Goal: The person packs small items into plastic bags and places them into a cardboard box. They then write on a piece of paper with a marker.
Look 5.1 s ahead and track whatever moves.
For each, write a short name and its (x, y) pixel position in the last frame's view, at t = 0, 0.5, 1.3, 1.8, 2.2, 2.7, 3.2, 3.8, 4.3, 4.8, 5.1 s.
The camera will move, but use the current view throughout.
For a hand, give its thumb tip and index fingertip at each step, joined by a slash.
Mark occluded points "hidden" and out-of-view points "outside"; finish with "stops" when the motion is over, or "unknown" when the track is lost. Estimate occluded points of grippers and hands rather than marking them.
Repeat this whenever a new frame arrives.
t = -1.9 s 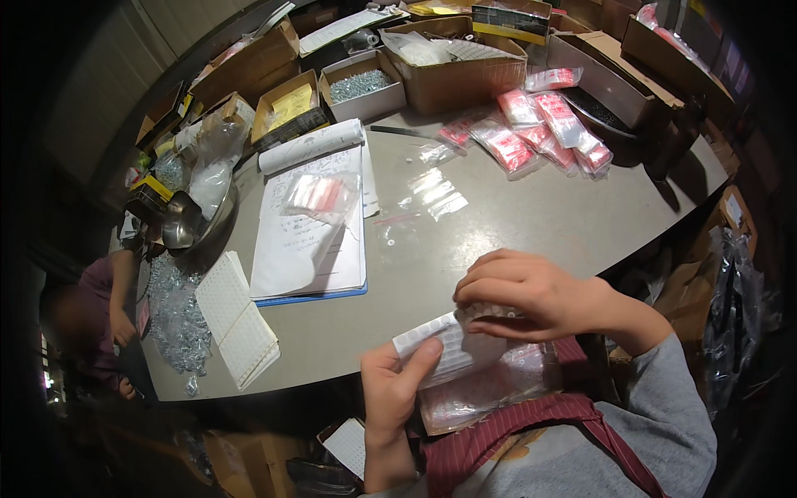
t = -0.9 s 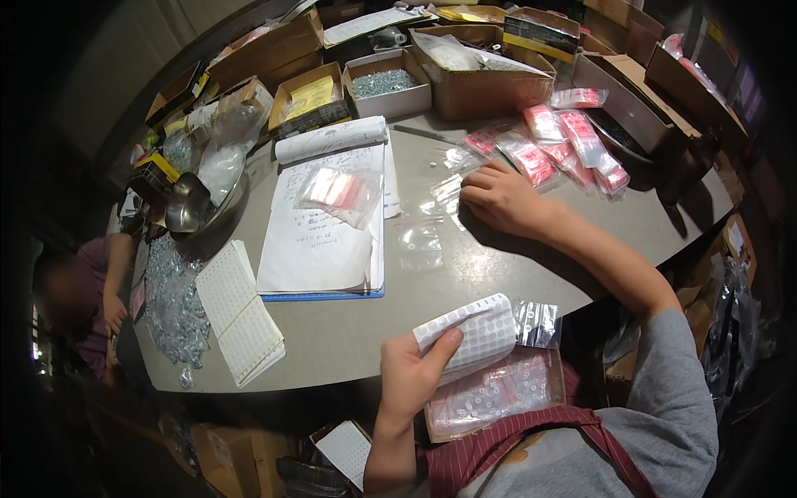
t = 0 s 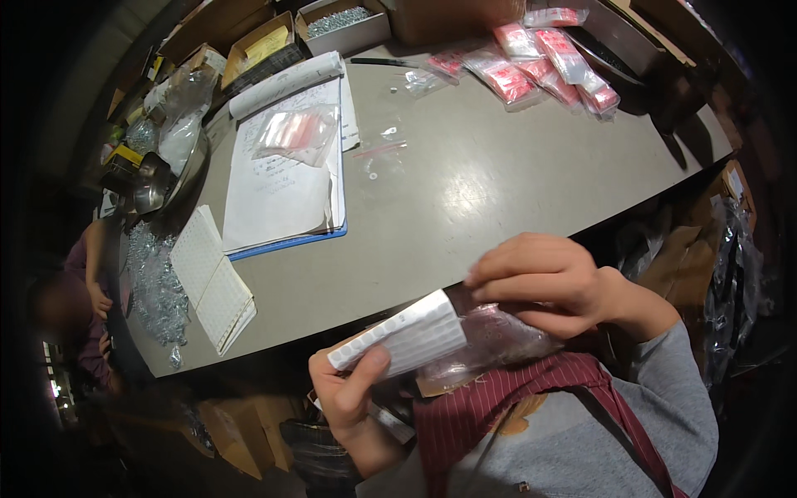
white sticker sheet: (405, 337) (416, 322) (420, 287) (416, 282) (421, 290) (422, 286) (416, 284) (416, 284) (415, 279) (418, 285) (419, 292)
small clear zip bag: (382, 164) (382, 164) (382, 178) (405, 191) stops
small clear zip bag: (384, 127) (384, 127) (384, 127) (384, 127) (384, 127) (381, 132) (435, 146) (446, 169) (450, 185) (458, 189) (460, 191)
left hand: (383, 357)/(384, 331) (417, 318)/(417, 291) (401, 273)/(405, 248) (395, 272)/(399, 244) (400, 274)/(404, 244) (400, 274)/(401, 243) (394, 276)/(395, 247) (393, 273)/(390, 243) (387, 270)/(384, 242) (391, 278)/(394, 252) (392, 279)/(396, 253)
right hand: (517, 312)/(492, 296) (456, 287)/(428, 266) (408, 169)/(401, 156) (463, 221)/(433, 204) (443, 236)/(424, 224) (403, 145)/(393, 134) (465, 146)/(471, 135) (485, 168)/(477, 162) (487, 179)/(476, 167) (487, 206)/(467, 192) (444, 246)/(429, 229)

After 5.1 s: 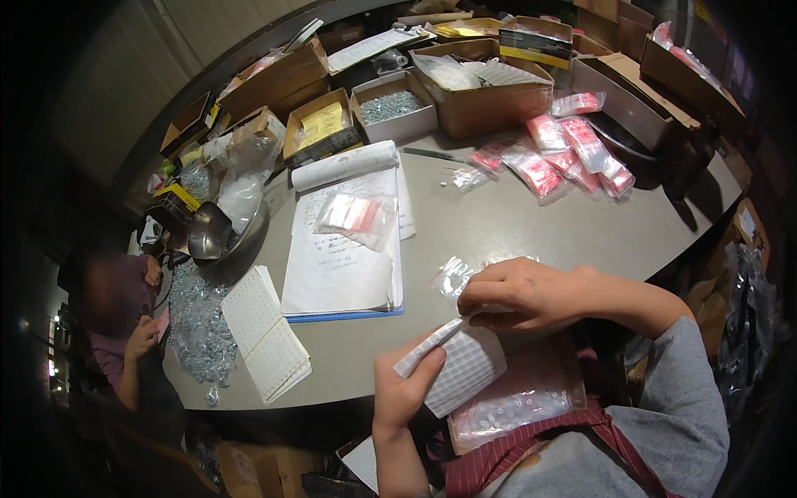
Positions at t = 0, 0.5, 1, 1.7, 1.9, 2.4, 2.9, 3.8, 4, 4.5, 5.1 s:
small clear zip bag: (464, 179) (464, 179) (464, 191) (436, 229) (435, 229) (454, 237) stops
small clear zip bag: hidden hidden hidden (468, 178) (468, 178) (468, 178) (468, 178) (471, 178) (469, 187) (469, 184) (476, 208)
right hand: (484, 327)/(473, 313) (485, 315)/(475, 303) (457, 200)/(456, 192) (456, 235)/(453, 225) (461, 244)/(456, 235) (489, 312)/(467, 299) (487, 312)/(471, 304) (463, 163)/(467, 159) (478, 176)/(480, 173) (483, 186)/(484, 182) (522, 223)/(501, 215)

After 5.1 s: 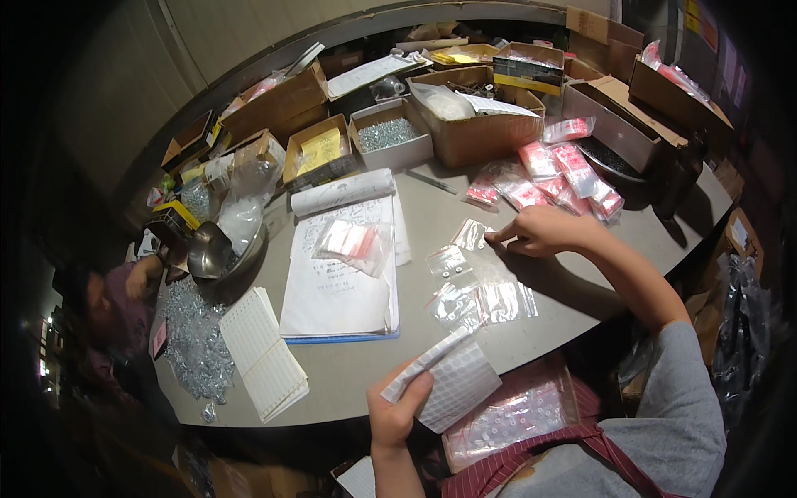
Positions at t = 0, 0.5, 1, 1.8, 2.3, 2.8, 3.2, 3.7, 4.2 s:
white sticker sheet: (451, 378) (424, 399) (380, 458) outside (411, 436) (397, 416) (299, 372) (440, 270) (440, 270)
shallow cardboard box of filled bags: (511, 413) (511, 413) (511, 413) (511, 413) (510, 418) (503, 417) (506, 412) (508, 405) (518, 443)
small clear zip bag: (450, 305) (450, 305) (466, 355) hidden hidden hidden hidden hidden hidden
small clear zip bag: (471, 234) (470, 251) hidden hidden hidden hidden hidden hidden hidden
left hand: (425, 377)/(424, 357) (370, 391)/(367, 360) (317, 412)/(328, 401) (321, 444)/(331, 433) (352, 438)/(354, 412) (333, 427)/(339, 403) (311, 435)/(272, 397) (493, 348)/(497, 312) (437, 448)/(444, 430)
right hand: (515, 248)/(495, 240) (467, 247)/(454, 238) (498, 382)/(458, 363) (517, 413)/(509, 401) (544, 392)/(541, 377) (549, 396)/(536, 380) (556, 382)/(567, 353) (564, 386)/(566, 354) (569, 399)/(555, 353)

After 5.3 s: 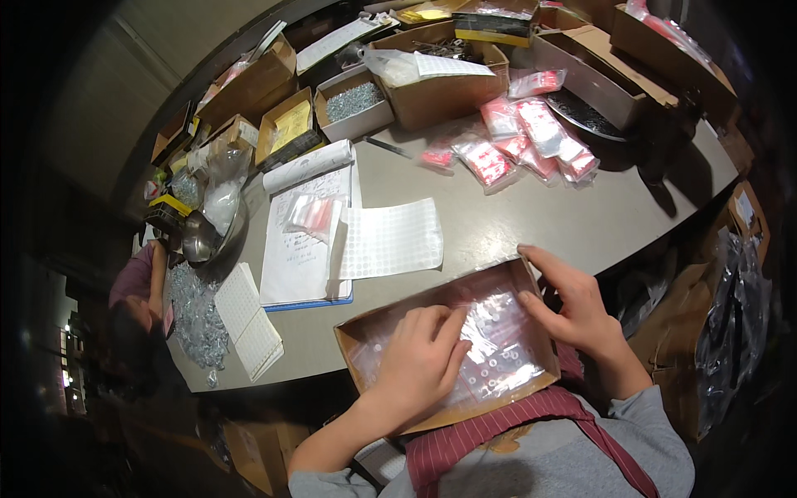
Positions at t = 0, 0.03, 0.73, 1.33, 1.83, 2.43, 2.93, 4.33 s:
shallow cardboard box of filled bags: (448, 346) (447, 347) (436, 333) (442, 335) (445, 331) (434, 313) (433, 277) (439, 275)
left hand: (462, 347)/(463, 321) (461, 347)/(462, 321) (423, 353)/(404, 306) (454, 365)/(423, 302) (456, 364)/(436, 317) (428, 323)/(417, 283) (423, 288)/(399, 231) (432, 317)/(425, 287)
right hand: (527, 295)/(526, 245) (528, 291)/(526, 245) (485, 334)/(472, 303) (483, 354)/(461, 304) (480, 349)/(455, 314) (450, 301)/(435, 288) (442, 278)/(407, 237) (463, 283)/(447, 265)

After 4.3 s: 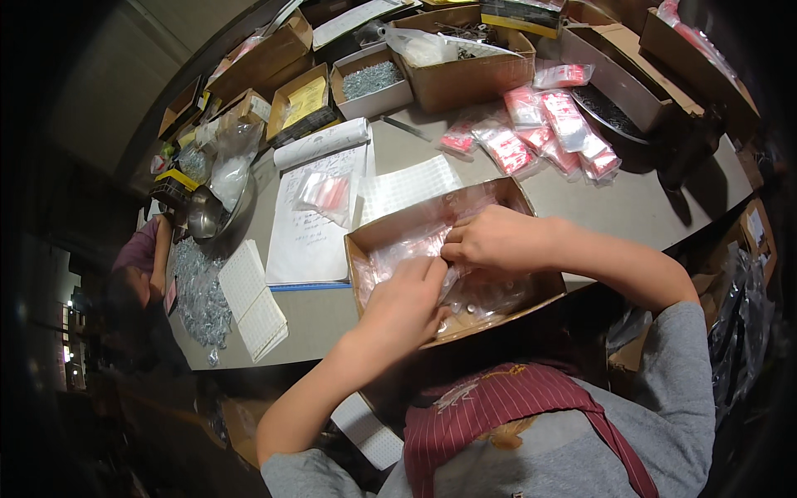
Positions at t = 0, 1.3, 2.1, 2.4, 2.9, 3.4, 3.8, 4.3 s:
small clear zip bag: hidden hidden hidden hidden hidden hidden (499, 189) (523, 194)
left hand: (443, 307)/(438, 275) (429, 268)/(435, 251) (414, 279)/(424, 225) (406, 291)/(425, 255) (439, 324)/(447, 312) (438, 265)/(442, 264) (460, 271)/(460, 243) (516, 325)/(535, 291)
right hand: (477, 274)/(461, 254) (455, 300)/(454, 290) (454, 254)/(447, 252) (464, 268)/(455, 253) (510, 263)/(478, 241) (487, 280)/(467, 240) (508, 199)/(512, 182) (540, 204)/(534, 188)

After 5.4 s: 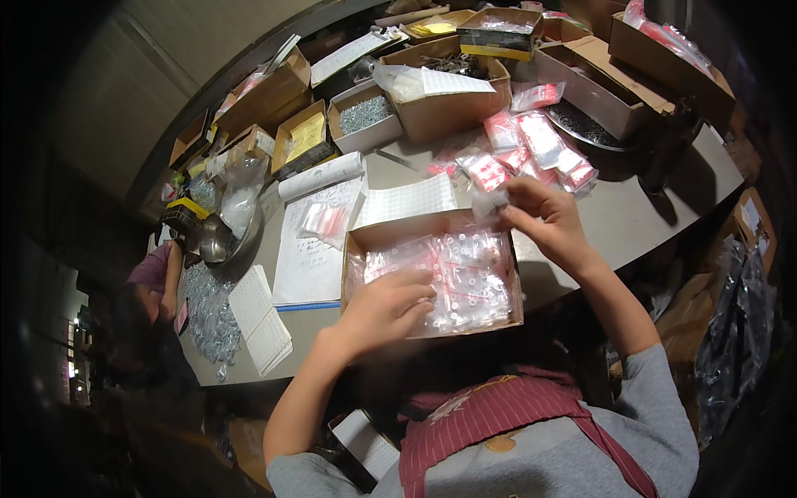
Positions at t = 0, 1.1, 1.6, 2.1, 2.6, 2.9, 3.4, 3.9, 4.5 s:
white sticker sheet: (406, 200) (406, 200) (406, 200) (405, 206) (277, 192) (180, 284) (199, 406) (205, 358) (450, 303)
shallow cardboard box of filled bags: (432, 276) (477, 264) (483, 261) (483, 261) (475, 263) (443, 257) (289, 262) (286, 290) (286, 290)
red and white pack of zip bags: (482, 171) (482, 171) (482, 171) (482, 171) (482, 171) (482, 171) (482, 171) (482, 171) (453, 194)
left hand: (420, 308)/(430, 294) (404, 328)/(396, 298) (359, 289)/(345, 266) (366, 221)/(348, 203) (232, 233)/(240, 227) (210, 324)/(216, 311) (212, 398)/(209, 386) (233, 380)/(228, 366) (404, 283)/(416, 259)
right hand: (502, 212)/(496, 193) (683, 401)/(634, 402) (691, 434)/(643, 462) (711, 441)/(667, 471) (561, 284)/(557, 263) (541, 279)/(542, 262) (363, 278)/(359, 266) (390, 258)/(372, 233) (473, 193)/(470, 164)

